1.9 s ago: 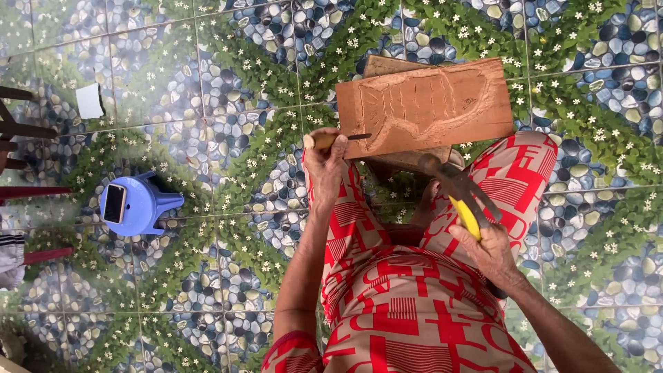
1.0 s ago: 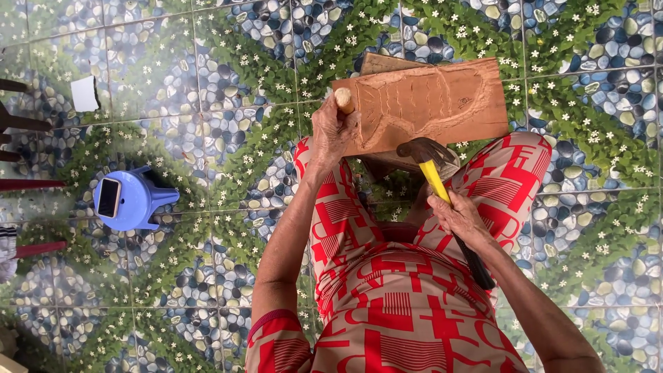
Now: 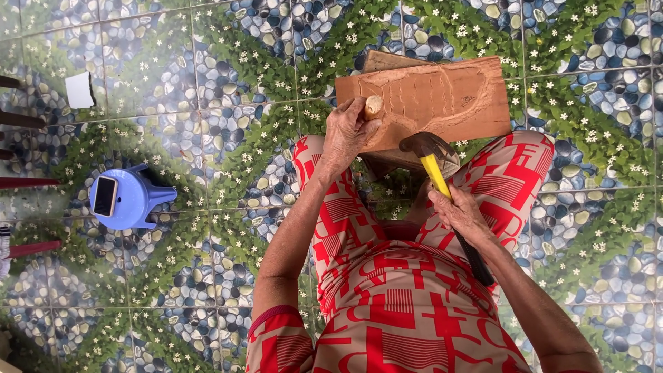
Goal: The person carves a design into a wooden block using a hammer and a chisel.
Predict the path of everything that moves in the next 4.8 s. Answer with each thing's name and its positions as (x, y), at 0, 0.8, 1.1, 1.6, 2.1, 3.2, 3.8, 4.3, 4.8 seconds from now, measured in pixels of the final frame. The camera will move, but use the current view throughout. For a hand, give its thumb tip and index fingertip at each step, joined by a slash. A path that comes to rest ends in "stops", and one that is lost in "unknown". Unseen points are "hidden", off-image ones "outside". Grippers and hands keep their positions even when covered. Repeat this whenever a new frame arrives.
claw hammer with yellow and black handle: (441, 186) (443, 150) (448, 146) (454, 149) (448, 150) (462, 150) (454, 155) (470, 156) (468, 156)
chisel with wooden handle: (371, 110) (375, 110) (380, 108) (380, 107) (382, 111) (389, 112) stops
left hand: (384, 124)/(370, 110) (389, 123)/(371, 114) (388, 123)/(371, 113) (391, 120)/(378, 107) (389, 125)/(379, 114) (395, 125)/(383, 110) (396, 125)/(387, 112) stops
right hand: (431, 190)/(437, 203) (430, 166)/(426, 164) (434, 164)/(431, 161) (441, 166)/(436, 163) (437, 167)/(433, 164) (451, 164)/(445, 165) (448, 163)/(444, 169) (456, 165)/(450, 168) (455, 166)/(450, 172)

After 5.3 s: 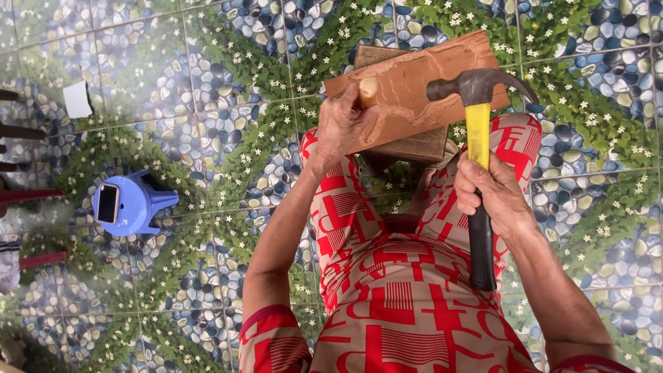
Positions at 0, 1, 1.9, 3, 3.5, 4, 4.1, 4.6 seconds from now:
claw hammer with yellow and black handle: (479, 155) (436, 168) (457, 166) (452, 149) (448, 147) (453, 155) (454, 155) (464, 149)
chisel with wooden handle: (366, 95) (368, 94) (380, 105) (379, 106) (376, 103) (385, 105) stops
left hand: (382, 108)/(365, 95) (386, 104)/(375, 91) (391, 116)/(379, 104) (391, 119)/(381, 100) (386, 108)/(375, 103) (402, 109)/(395, 97) (400, 108)/(392, 90) (404, 110)/(396, 103)
right hand: (465, 163)/(460, 166) (434, 165)/(425, 171) (446, 172)/(443, 170) (443, 169)/(441, 164) (441, 165)/(438, 161) (444, 172)/(440, 168) (446, 173)/(443, 166) (454, 170)/(450, 162)

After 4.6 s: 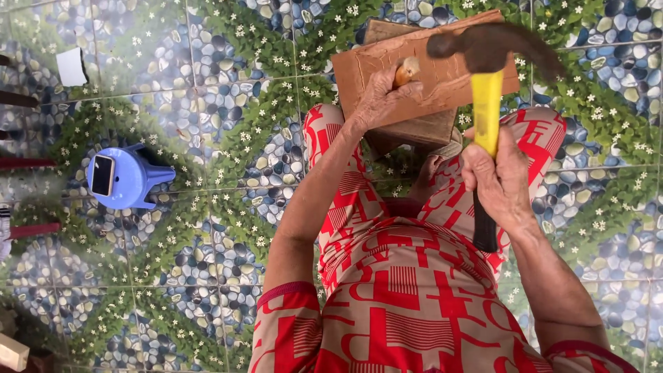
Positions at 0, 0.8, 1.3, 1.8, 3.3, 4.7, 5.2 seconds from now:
claw hammer with yellow and black handle: (486, 124) (478, 135) (461, 132) (484, 128) (476, 136) (455, 116) (459, 114)
chisel with wooden handle: (403, 76) (399, 74) (403, 84) (405, 83) (385, 60) (390, 72) (392, 74)
left hand: (422, 86)/(413, 79) (417, 82)/(395, 86) (423, 97)/(415, 75) (423, 99)/(412, 74) (408, 62)/(400, 67) (415, 95)/(406, 65) (411, 89)/(403, 75)
right hand: (474, 146)/(469, 138) (467, 156)/(461, 150) (453, 153)/(448, 149) (471, 146)/(465, 143) (465, 154)/(457, 147) (442, 134)/(440, 132) (450, 136)/(446, 132)

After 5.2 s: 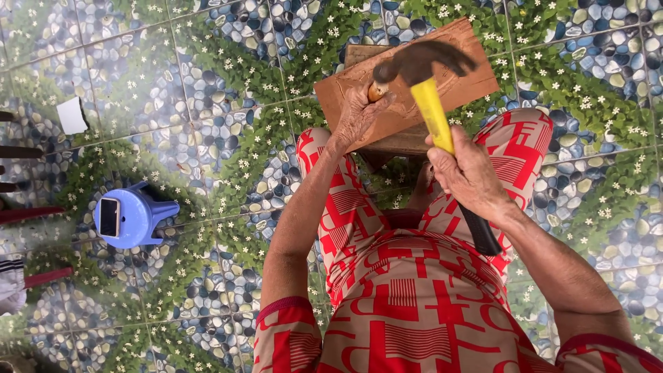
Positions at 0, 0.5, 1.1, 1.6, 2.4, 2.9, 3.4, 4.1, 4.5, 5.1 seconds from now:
claw hammer with yellow and black handle: (439, 130) (444, 127) (454, 121) (427, 136) (437, 133) (433, 139) (432, 139) (429, 142) (440, 130) (435, 138)
chisel with wooden handle: (375, 93) (372, 94) (363, 71) (360, 84) (366, 91) (360, 94) (362, 95) (362, 97) (353, 84) (354, 81)
left hand: (395, 104)/(386, 92) (391, 103)/(383, 95) (382, 71)/(376, 76) (393, 86)/(383, 83) (392, 90)/(380, 84) (376, 98)/(372, 88) (386, 99)/(376, 97) (392, 97)/(377, 79) (373, 87)/(362, 71) (373, 88)/(360, 72)
right hand: (434, 152)/(430, 148) (437, 149)/(433, 145) (445, 142)/(439, 137) (424, 156)/(418, 151) (430, 153)/(425, 146) (426, 161)/(421, 152) (426, 161)/(421, 151) (427, 157)/(424, 173) (432, 155)/(429, 146) (427, 161)/(422, 153)

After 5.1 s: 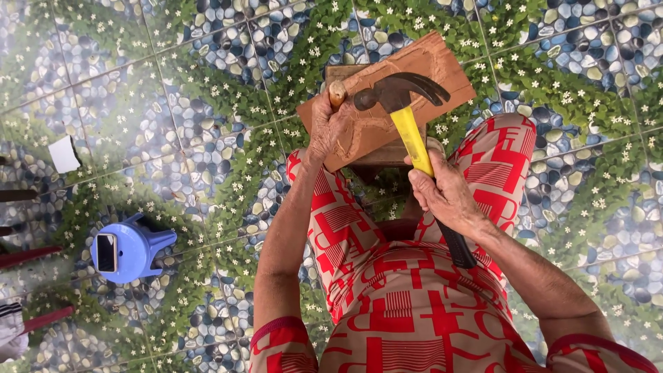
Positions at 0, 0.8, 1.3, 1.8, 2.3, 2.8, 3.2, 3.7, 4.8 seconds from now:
claw hammer with yellow and black handle: (417, 150) (419, 130) (420, 133) (426, 122) (424, 133) (433, 128) (439, 126) (437, 127) (437, 136)
chisel with wooden handle: (337, 97) (350, 99) (352, 99) (356, 96) (361, 95) (364, 94) stops
left hand: (355, 103)/(342, 88) (369, 101)/(359, 90) (370, 98)/(370, 83) (376, 98)/(367, 81) (371, 108)/(375, 86) (377, 114)/(374, 90) (379, 112)/(375, 91) (377, 109)/(378, 88) (389, 112)/(377, 93)
right hand: (412, 174)/(407, 166) (415, 154)/(413, 146) (417, 152)/(422, 147) (420, 145)/(423, 143) (418, 152)/(416, 144) (429, 151)/(425, 142) (431, 149)/(429, 141) (430, 148)/(425, 142) (430, 155)/(425, 148)

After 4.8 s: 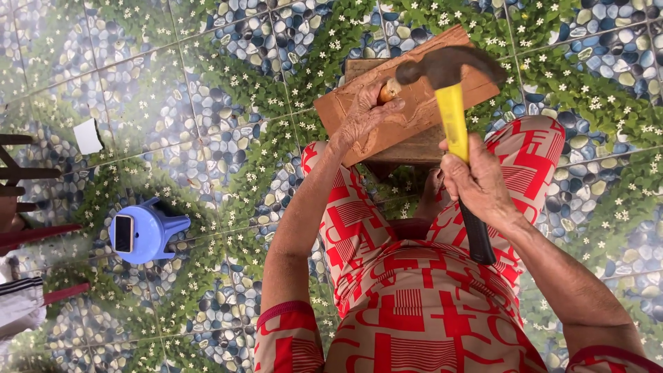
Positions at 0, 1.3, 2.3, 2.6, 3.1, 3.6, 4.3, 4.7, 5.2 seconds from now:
claw hammer with yellow and black handle: (457, 137) (455, 142) (447, 154) (447, 155) (453, 153) (454, 155) (451, 157) (452, 161) (457, 157)
chisel with wooden handle: (387, 93) (385, 98) (381, 103) (382, 105) (385, 106) (385, 106) (386, 111) (385, 113) (385, 107)
left hand: (408, 111)/(396, 91) (405, 115)/(395, 101) (413, 119)/(400, 94) (408, 122)/(396, 94) (416, 121)/(405, 102) (410, 121)/(402, 101) (416, 121)/(409, 105) (417, 120)/(408, 105) (409, 118)/(402, 104)
right hand: (448, 156)/(443, 149) (446, 161)/(441, 155) (441, 174)/(436, 166) (439, 174)/(435, 168) (444, 175)/(438, 167) (445, 175)/(441, 169) (443, 176)/(438, 169) (444, 179)/(438, 172) (447, 177)/(443, 170)

